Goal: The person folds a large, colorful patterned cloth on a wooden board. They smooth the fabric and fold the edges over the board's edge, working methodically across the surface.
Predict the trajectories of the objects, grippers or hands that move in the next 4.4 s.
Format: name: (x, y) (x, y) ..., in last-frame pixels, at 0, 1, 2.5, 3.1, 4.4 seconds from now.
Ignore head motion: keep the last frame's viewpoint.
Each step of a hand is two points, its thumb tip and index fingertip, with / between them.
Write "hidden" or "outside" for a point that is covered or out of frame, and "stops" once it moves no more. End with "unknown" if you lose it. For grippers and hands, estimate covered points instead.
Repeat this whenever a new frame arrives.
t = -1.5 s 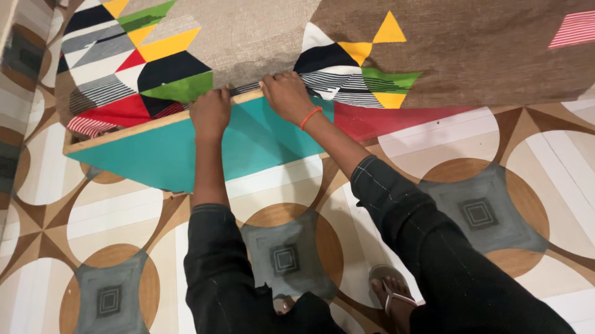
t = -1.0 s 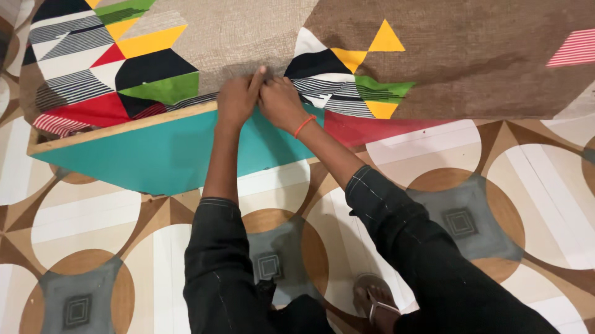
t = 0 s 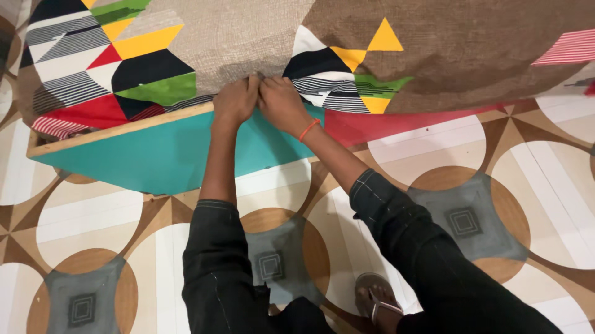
left hand: (255, 73)/(252, 89) (267, 56)/(243, 30) (259, 42)/(227, 23) (309, 70)/(298, 35) (308, 71)/(302, 48)
right hand: (258, 97)/(260, 91) (296, 62)/(291, 48) (308, 50)/(309, 23) (312, 58)/(311, 30) (319, 61)/(313, 48)

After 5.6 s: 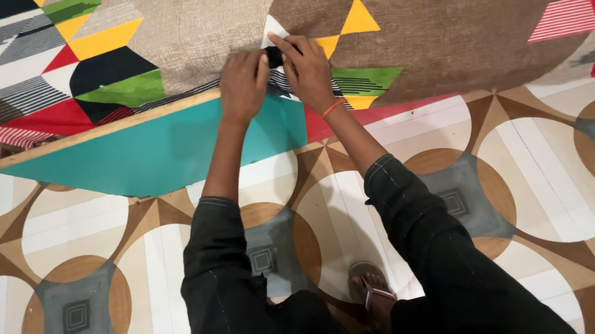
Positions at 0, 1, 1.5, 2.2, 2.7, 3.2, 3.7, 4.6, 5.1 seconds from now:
left hand: (265, 57)/(263, 56) (266, 57)/(264, 63) (247, 62)/(238, 83) (247, 55)/(244, 69) (267, 65)/(259, 77) (263, 61)/(259, 75) (253, 58)/(253, 67) (273, 56)/(266, 75) (245, 45)/(243, 46)
right hand: (286, 59)/(272, 35) (276, 58)/(285, 60) (274, 56)/(285, 65) (271, 56)/(284, 70) (269, 54)/(284, 70) (267, 58)/(276, 62) (266, 60)/(280, 74) (275, 50)/(281, 60) (265, 57)/(264, 46)

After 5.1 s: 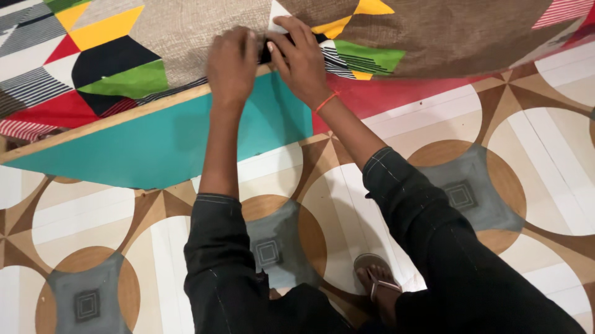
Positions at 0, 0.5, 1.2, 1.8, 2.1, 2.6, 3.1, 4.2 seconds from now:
left hand: (251, 33)/(249, 34) (259, 46)/(253, 50) (259, 51)/(256, 65) (174, 53)/(166, 83) (185, 70)/(175, 92) (198, 57)/(189, 74) (265, 59)/(263, 66) (300, 42)/(293, 9)
right hand: (272, 45)/(271, 33) (269, 51)/(267, 38) (265, 53)/(274, 61) (261, 56)/(273, 64) (261, 58)/(273, 66) (259, 57)/(271, 66) (272, 60)/(267, 52) (310, 33)/(308, 15)

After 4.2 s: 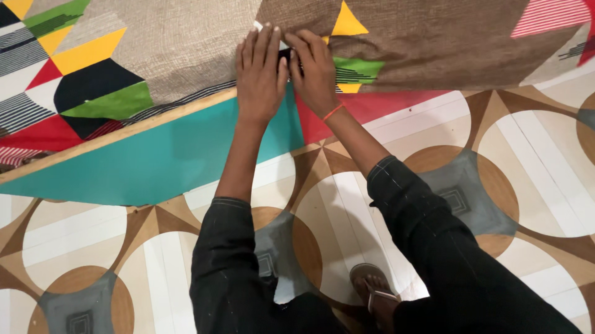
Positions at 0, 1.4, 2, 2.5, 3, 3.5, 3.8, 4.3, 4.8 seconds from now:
colorful geometric-patterned bedsheet: (267, 22) (266, 27) (268, 23) (267, 23) (265, 16) (266, 18) (268, 16) (267, 11) outside
left hand: (283, 60)/(275, 29) (277, 61)/(274, 75) (274, 59)/(270, 69) (273, 65)/(270, 75) (273, 60)/(264, 76) (270, 65)/(261, 77) (271, 66)/(263, 79) (274, 71)/(266, 80) (272, 72)/(267, 80)
right hand: (293, 51)/(290, 34) (281, 53)/(289, 62) (282, 60)/(288, 65) (282, 58)/(289, 62) (277, 59)/(283, 61) (275, 71)/(283, 71) (278, 70)/(284, 71) (275, 71)/(282, 70) (270, 71)/(279, 69)

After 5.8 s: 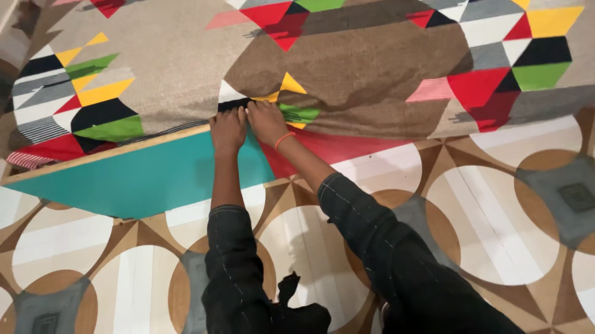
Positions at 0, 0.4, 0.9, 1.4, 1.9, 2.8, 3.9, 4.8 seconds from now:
colorful geometric-patterned bedsheet: (256, 54) (262, 48) (258, 45) (259, 35) (260, 7) (247, 10) (242, 22) (241, 26)
left hand: (242, 109)/(238, 114) (244, 110)/(239, 117) (238, 82)/(218, 66) (210, 64)/(189, 51) (218, 65)/(202, 51) (265, 64)/(259, 44) (239, 90)/(242, 73) (265, 80)/(264, 91)
right hand: (246, 111)/(250, 111) (249, 115)/(254, 115) (246, 108)/(250, 107) (250, 104)/(254, 104) (219, 47)/(217, 29) (265, 46)/(261, 28) (262, 43)/(261, 31) (269, 73)/(266, 62)

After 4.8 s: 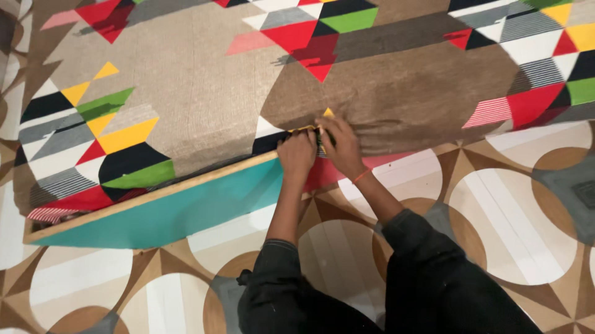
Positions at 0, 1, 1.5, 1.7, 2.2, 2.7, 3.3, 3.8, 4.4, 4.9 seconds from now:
left hand: (310, 129)/(306, 137) (293, 149)/(298, 142) (306, 140)/(301, 141) (307, 138)/(302, 144) (308, 134)/(301, 144) (293, 133)/(290, 143) (298, 135)/(293, 146) (314, 134)/(309, 141) (309, 132)/(303, 142) (309, 129)/(306, 127)
right hand: (322, 131)/(318, 121) (318, 134)/(319, 130) (319, 134)/(319, 132) (319, 134)/(319, 132) (317, 141)/(316, 135) (315, 140)/(315, 136) (316, 140)/(315, 137) (318, 135)/(315, 132) (320, 141)/(319, 135) (321, 139)/(321, 133)

